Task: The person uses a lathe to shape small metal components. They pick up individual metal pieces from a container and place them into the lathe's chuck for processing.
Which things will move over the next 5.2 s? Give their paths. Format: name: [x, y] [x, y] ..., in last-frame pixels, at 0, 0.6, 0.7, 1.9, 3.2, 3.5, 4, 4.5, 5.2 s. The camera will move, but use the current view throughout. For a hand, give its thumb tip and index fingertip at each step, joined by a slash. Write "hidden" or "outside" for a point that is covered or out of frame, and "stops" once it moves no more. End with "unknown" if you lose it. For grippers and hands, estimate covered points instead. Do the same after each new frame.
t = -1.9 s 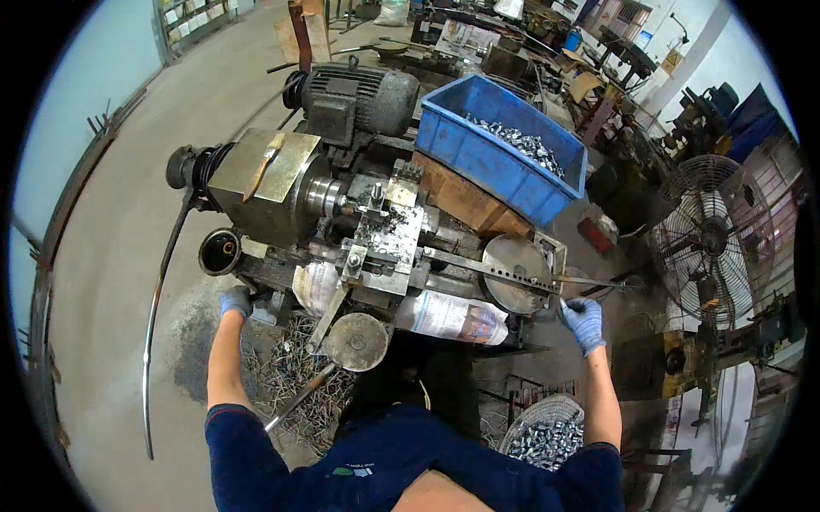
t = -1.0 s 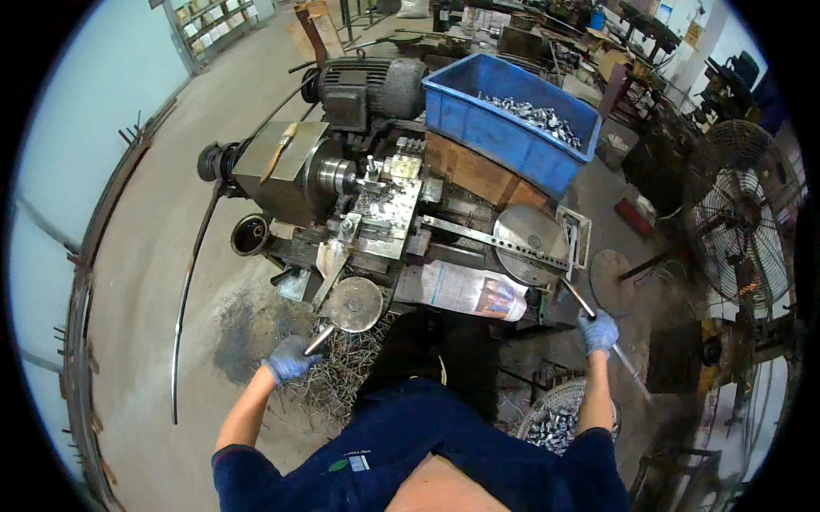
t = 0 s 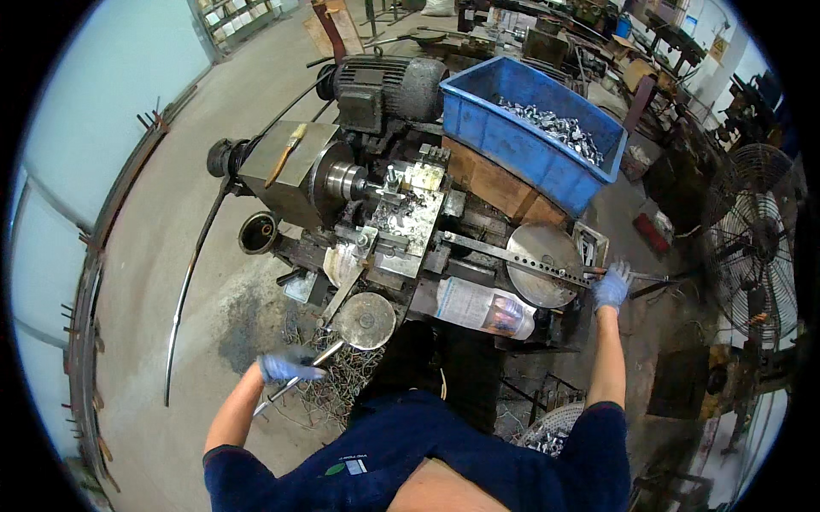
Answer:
long bent collet lever: [188, 275] [188, 275] [188, 275] [213, 265] [206, 230] [204, 248] [197, 314] stops
shiny cross-slide lever with round hub: [301, 375] [279, 390] stops
small metal component: [373, 187] [373, 187] [373, 187] [355, 181] hidden hidden hidden hidden hidden
small metal component: hidden hidden hidden hidden [570, 436] [580, 426] [449, 308] [384, 290] [364, 203]
left hand: [322, 378]/[319, 369] [308, 282]/[300, 280] [304, 283]/[297, 282] [217, 321]/[210, 325] [201, 283]/[203, 284] [204, 298]/[204, 298] [424, 302]/[409, 289] [374, 280]/[395, 286] [242, 252]/[263, 256]
right hand: [593, 277]/[617, 260] [563, 361]/[574, 360] [557, 360]/[568, 360] [348, 216]/[353, 190] [566, 435]/[580, 434] [573, 423]/[584, 425] [443, 348]/[454, 327] [381, 349]/[380, 316] [349, 231]/[368, 209]

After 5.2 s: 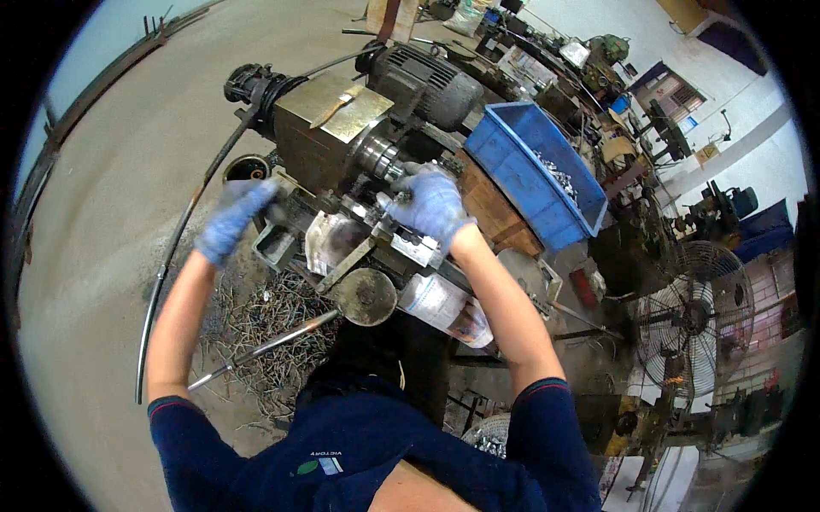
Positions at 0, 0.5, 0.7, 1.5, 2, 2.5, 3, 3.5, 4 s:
long bent collet lever: [177, 237] [188, 218] [189, 216] [164, 177] [182, 196] stops
shiny cross-slide lever with round hub: [263, 348] [263, 348] [263, 348] [263, 348] [263, 348] [263, 348] [281, 340] stops
steel carriage feed lever: [583, 320] [583, 320] [583, 320] [583, 320] [583, 320] [579, 318] [570, 353] [542, 397] [569, 330]
lathe carriage with tool posts: [414, 239] [414, 239] [414, 239] [414, 239] [414, 239] [414, 239] [428, 215] [432, 217] [421, 212]
left hand: [271, 184]/[284, 197] [177, 262]/[167, 264] [181, 258]/[171, 263] [134, 218]/[134, 215] [274, 250]/[271, 243] [242, 266]/[237, 257] [283, 345]/[280, 334] [280, 335]/[281, 324] [275, 346]/[274, 335]
right hand: [382, 203]/[401, 189] [377, 192]/[399, 178] [376, 191]/[396, 179] [373, 192]/[401, 185] [511, 277]/[522, 271] [558, 321]/[573, 309] [552, 343]/[564, 342] [527, 367]/[535, 375] [557, 325]/[573, 324]

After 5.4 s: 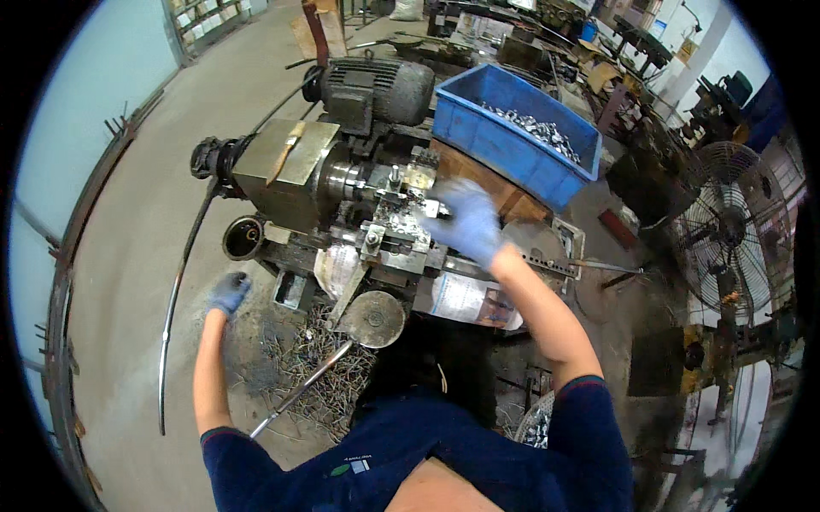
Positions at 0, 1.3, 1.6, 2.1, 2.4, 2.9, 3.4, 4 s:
long bent collet lever: [177, 282] [208, 254] [187, 249] [187, 267] [209, 279] [195, 327] stops
small metal component: hidden hidden hidden hidden hidden [577, 340] [409, 286] [361, 261]
left hand: [248, 281]/[244, 277] [202, 303]/[201, 302] [185, 296]/[179, 306] [188, 304]/[187, 313] [213, 299]/[214, 301] [257, 280]/[263, 268] [399, 276]/[418, 286] [318, 291]/[320, 282]
right hand: [416, 215]/[430, 196] [578, 247]/[590, 236] [589, 389]/[595, 391] [565, 412]/[571, 410] [571, 418]/[585, 407] [571, 340]/[576, 336] [417, 323]/[407, 307] [363, 286]/[367, 266]

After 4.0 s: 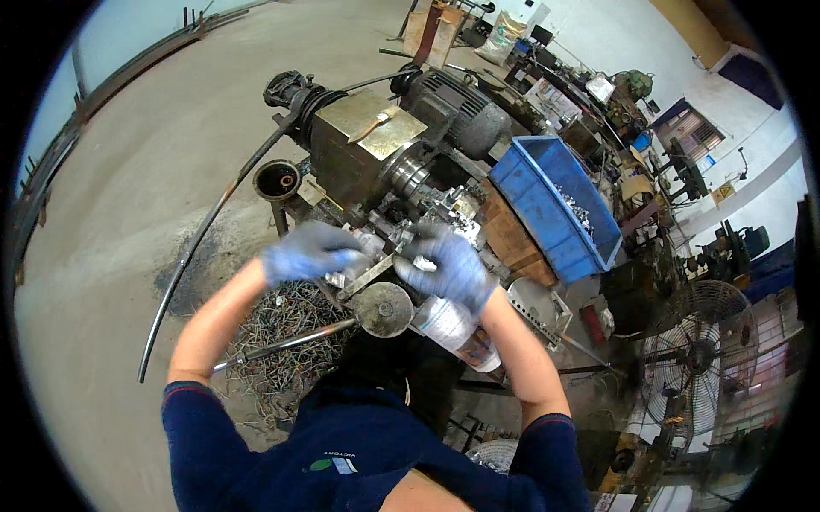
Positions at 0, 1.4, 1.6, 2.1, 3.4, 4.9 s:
long bent collet lever: [202, 230] [190, 178] [203, 184] [200, 192] stops
steel carriage feed lever: [588, 355] hidden hidden [595, 354] [542, 424] [585, 357]
small black switch handle: hidden hidden hidden [284, 230] [300, 238] [293, 247]
small metal component: [407, 251] [427, 182] [434, 192] stops
left hand: [360, 258]/[357, 252] [163, 206]/[162, 204] [214, 195]/[212, 188] [283, 238]/[281, 233] [309, 337]/[300, 326] [299, 251]/[288, 252]
right hand: [401, 273]/[407, 257] [413, 186]/[426, 186] [469, 228]/[480, 227] [572, 340]/[574, 348] [534, 408]/[539, 418] [508, 406]/[517, 408]

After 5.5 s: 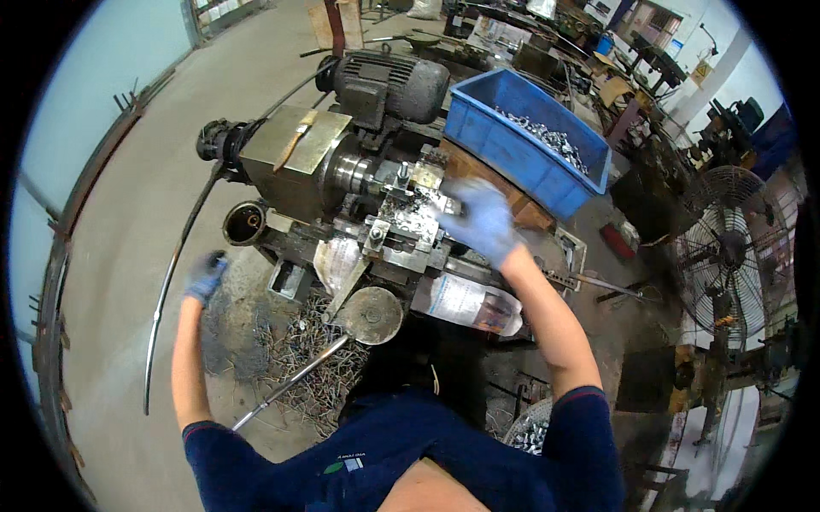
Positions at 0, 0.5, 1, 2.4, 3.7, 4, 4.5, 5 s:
long bent collet lever: [170, 271] [197, 273] [197, 254] [185, 226] [181, 314] [181, 314] [186, 307] [188, 287]
small metal component: [379, 182] [360, 177] hidden hidden hidden hidden hidden hidden
small metal component: hidden hidden hidden [533, 424] [413, 266] [370, 199] [375, 181] [373, 180]
left hand: [223, 261]/[223, 254] [202, 316]/[192, 317] [201, 298]/[201, 296] [180, 281]/[180, 286] [406, 260]/[395, 270] [283, 237]/[285, 231] [178, 329]/[184, 332] [199, 318]/[190, 317]
right hand: [435, 210]/[447, 193] [354, 205]/[361, 186] [516, 137]/[534, 123] [526, 427]/[540, 424] [396, 323]/[400, 287] [364, 236]/[381, 214] [374, 206]/[383, 190] [367, 205]/[381, 179]

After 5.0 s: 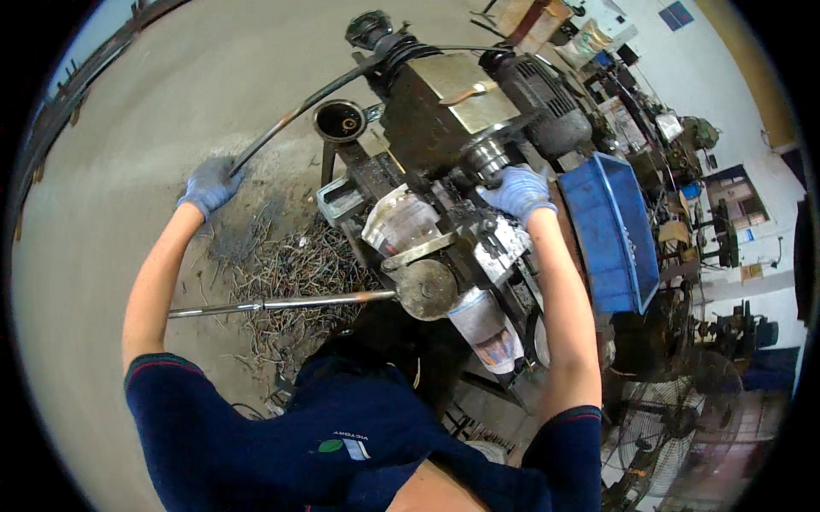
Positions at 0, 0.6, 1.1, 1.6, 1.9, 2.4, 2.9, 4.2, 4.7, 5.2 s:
long bent collet lever: [263, 138] [254, 101] [299, 113] stops
shiny cross-slide lever with round hub: [282, 303] [282, 303] [282, 303] [282, 303] [289, 282] [273, 264] [289, 256] [305, 299] stops
steel carriage feed lever: hidden hidden [584, 387] [580, 374] [580, 385] [541, 434] [525, 446] [590, 370] stops
lathe carriage with tool posts: [500, 246] [500, 246] [500, 246] [500, 246] [536, 263] [479, 195] [496, 210] [490, 227] stops
left hand: [241, 175]/[230, 167] [252, 107]/[250, 97] [318, 172]/[320, 170] [266, 187]/[268, 181] [315, 252]/[318, 240] [307, 265]/[313, 256] [315, 261]/[322, 252] [318, 187]/[315, 171] [321, 196]/[313, 188] [296, 130]/[296, 122]
right hand: [481, 193]/[501, 180] [516, 195]/[529, 191] [579, 366]/[588, 369] [570, 374]/[590, 367] [573, 389]/[589, 388] [538, 432]/[540, 440] [519, 438]/[516, 447] [545, 403]/[554, 405] [530, 391]/[533, 391] [525, 219]/[539, 207]

